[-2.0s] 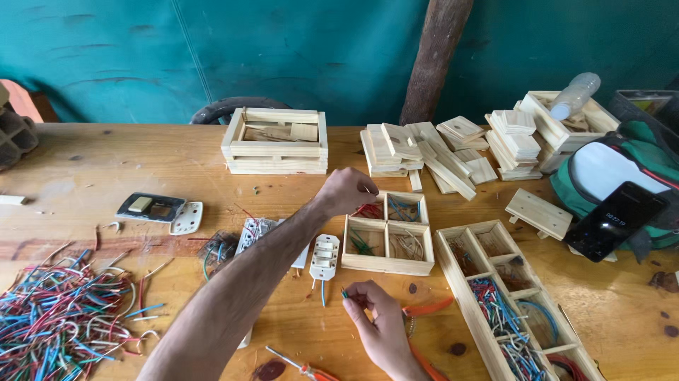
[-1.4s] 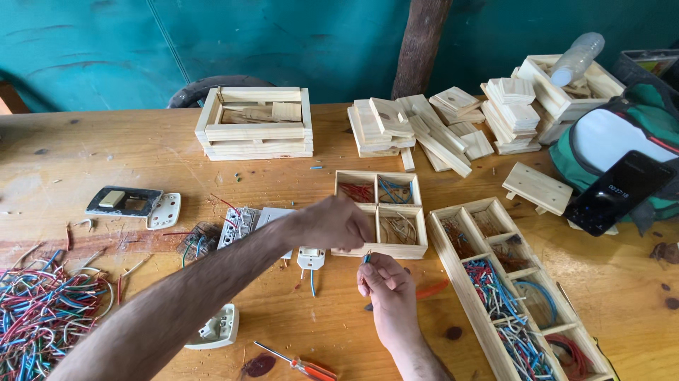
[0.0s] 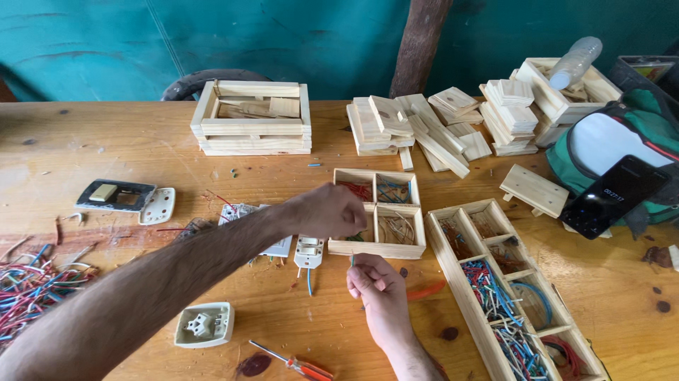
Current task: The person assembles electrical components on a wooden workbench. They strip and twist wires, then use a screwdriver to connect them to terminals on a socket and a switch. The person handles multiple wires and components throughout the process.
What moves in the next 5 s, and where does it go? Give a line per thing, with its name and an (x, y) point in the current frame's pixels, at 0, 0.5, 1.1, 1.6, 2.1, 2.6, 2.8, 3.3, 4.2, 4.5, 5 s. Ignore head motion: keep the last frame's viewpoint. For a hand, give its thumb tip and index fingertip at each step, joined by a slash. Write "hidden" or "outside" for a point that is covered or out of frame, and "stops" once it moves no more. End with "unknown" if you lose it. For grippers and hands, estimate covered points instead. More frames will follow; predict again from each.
cream socket and switch housing: (205, 324) (205, 324) (205, 324) (205, 324) (205, 321) (206, 325) (216, 325) (221, 318) (233, 310) stops
short green wire: (352, 261) (353, 235) hidden hidden hidden hidden hidden hidden hidden hidden hidden
left hand: (358, 226)/(362, 232) (349, 223)/(350, 228) (277, 244)/(279, 247) (201, 351)/(184, 299) (210, 352)/(201, 300) (202, 355)/(188, 306) (207, 364)/(194, 316) (211, 345)/(207, 313) (226, 349)/(218, 316) (228, 351)/(221, 319) (205, 340)/(202, 319)
right hand: (353, 271)/(351, 261) (348, 276)/(349, 267) (336, 291)/(334, 289) (327, 311)/(324, 305) (319, 322)/(319, 316) (243, 330)/(224, 309) (245, 334)/(236, 308) (242, 334)/(243, 303) (244, 327)/(246, 292) stops

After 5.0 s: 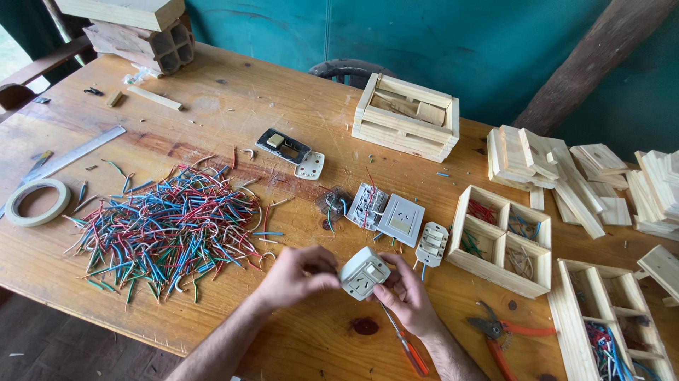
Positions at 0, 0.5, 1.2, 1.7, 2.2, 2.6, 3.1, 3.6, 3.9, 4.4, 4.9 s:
cream socket and switch housing: (364, 273) (363, 275) (368, 271) (378, 269) (376, 268) (374, 266) (370, 275) (372, 270) (374, 264) (372, 267) (369, 272)
cream back plate with holes: (310, 165) (312, 164) (295, 186) (356, 246) (368, 254) (365, 254) (362, 257) (366, 256) (366, 252) (360, 257) hidden
left hand: (342, 288)/(339, 270) (311, 172)/(298, 171) (276, 194)/(292, 188) (332, 244)/(349, 249) (350, 270)/(356, 261) (347, 270)/(352, 265) (344, 261)/(356, 245) (354, 269)/(368, 259) (353, 267)/(366, 258) (352, 275)/(364, 258) (361, 286)/(362, 262)
right hand: (376, 290)/(374, 261) (376, 290)/(373, 260) (383, 287)/(378, 252) (390, 281)/(390, 241) (388, 277)/(389, 240) (386, 277)/(385, 244) (385, 282)/(382, 251) (386, 279)/(384, 251) (388, 275)/(389, 248) (388, 277)/(388, 250) (381, 283)/(381, 256)

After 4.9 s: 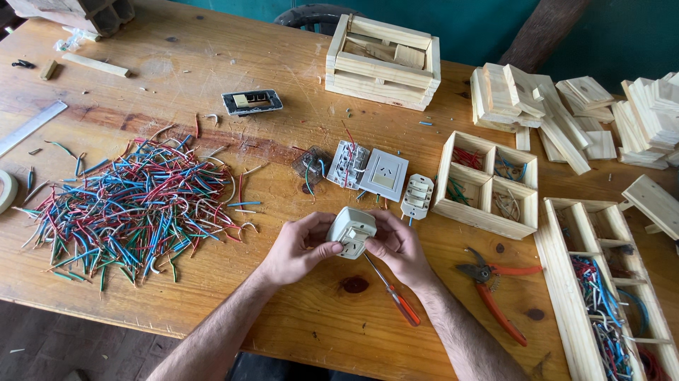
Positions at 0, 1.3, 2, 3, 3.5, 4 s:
cream socket and switch housing: (351, 232) (352, 245) (284, 188) (273, 149) stops
left hand: (342, 248)/(342, 223) (350, 246)/(345, 229) (273, 177)/(274, 168) (264, 147)/(266, 135) (315, 174)/(298, 154) (305, 172)/(290, 161)
right hand: (364, 242)/(362, 215) (362, 250)/(359, 225) (371, 233)/(363, 222) (366, 235)/(359, 237) stops

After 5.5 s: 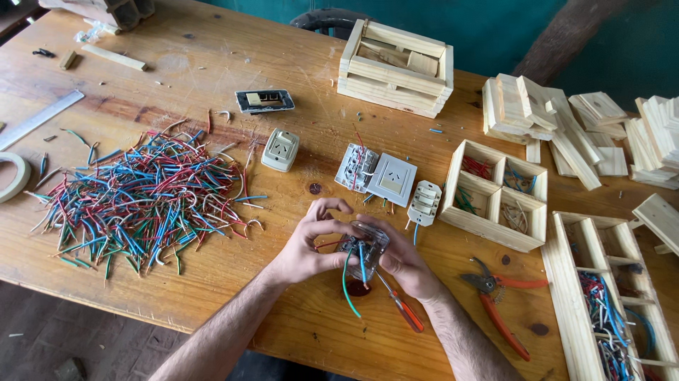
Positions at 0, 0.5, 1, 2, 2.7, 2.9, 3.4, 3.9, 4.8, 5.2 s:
dark socket with coloured wires: (363, 250) (344, 236) (336, 249) (337, 264) (337, 264) (337, 262) (334, 262) (330, 260) (333, 261) (333, 248)
orange-handled screwdriver: (396, 296) (396, 296) (420, 288) (397, 293) (392, 289) (388, 288) (389, 286) (389, 286) (393, 285) (401, 271)
long blue wire: (363, 265) (369, 257) (366, 275) (346, 296) (345, 302) (346, 301) (345, 300) (344, 298) (345, 298) (350, 281)
left hand: (358, 262)/(361, 235) (351, 252)/(353, 230) (352, 263)/(356, 244) (341, 284)/(354, 268) (341, 287)/(353, 271) (340, 287)/(351, 271) (338, 286)/(351, 271) (336, 285)/(349, 270) (339, 286)/(353, 269) (341, 271)/(351, 252)
right hand: (382, 260)/(360, 218) (386, 293)/(397, 282) (425, 295)/(425, 286) (395, 299)/(403, 294) (385, 295)/(397, 291) (380, 297)/(395, 285) (380, 295)/(400, 287) (380, 295)/(397, 287) (385, 289)/(400, 290) (396, 275)/(406, 273)

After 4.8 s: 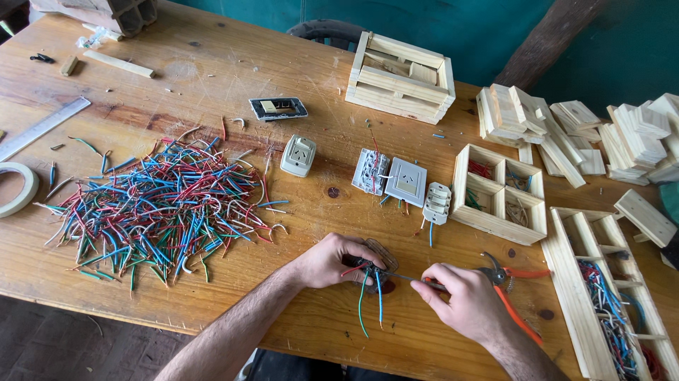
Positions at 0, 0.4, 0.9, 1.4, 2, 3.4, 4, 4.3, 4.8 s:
dark socket with coloured wires: (369, 261) (364, 248) (359, 249) (357, 249) (359, 251) (366, 256) (366, 267) stops
orange-handled screwdriver: (425, 282) (427, 268) hidden hidden hidden (431, 266) (431, 272) (426, 273) (422, 276)
long blue wire: (380, 296) (379, 281) (379, 276) (388, 275) (391, 272) (381, 256) (383, 270) (383, 270) (381, 264)
left hand: (373, 285)/(384, 268) (370, 271)/(378, 253) (369, 268)/(374, 252) (369, 265)/(374, 250) (369, 267)/(377, 251) (364, 259)/(376, 248) (366, 270)/(379, 258) stops
right hand: (414, 286)/(428, 286) (419, 273)/(427, 271) (380, 262)/(388, 248) (372, 262)/(375, 258) (376, 266)/(378, 262) (432, 272)/(435, 268) (431, 275)/(433, 277) (425, 278)/(430, 278) (419, 281)/(428, 276)

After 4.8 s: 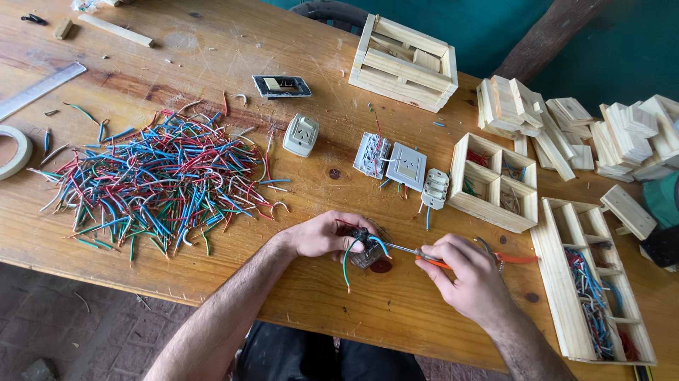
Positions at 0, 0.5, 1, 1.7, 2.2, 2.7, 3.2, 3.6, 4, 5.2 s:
dark socket with coloured wires: (364, 244) (367, 244) (366, 244) (361, 242) (362, 241) (362, 235) (370, 228) (356, 222) (360, 226) (355, 219)
orange-handled screwdriver: (422, 255) (421, 252) (422, 254) (417, 254) (419, 251) (431, 251) (408, 248) hidden hidden hidden
long blue wire: (381, 244) (384, 234) (386, 237) (381, 241) (382, 241) (376, 245) (358, 250) (386, 238) (394, 238) (416, 222)
left hand: (363, 247)/(375, 238) (363, 240)/(373, 239) (363, 244)/(373, 239) (361, 244)/(371, 237) (361, 243)/(373, 234) (360, 240)/(372, 229) (361, 237)/(371, 229) (365, 234)/(369, 220) (367, 235)/(373, 224) (362, 228)/(362, 214)
right hand: (418, 260)/(428, 255) (409, 255)/(425, 251) (409, 252)/(421, 257) (399, 257)/(422, 253) (400, 252)/(418, 252) (421, 253)/(432, 253) (393, 246)/(412, 251) (371, 230)/(372, 219) (378, 230)/(378, 227) (399, 227)/(394, 228)

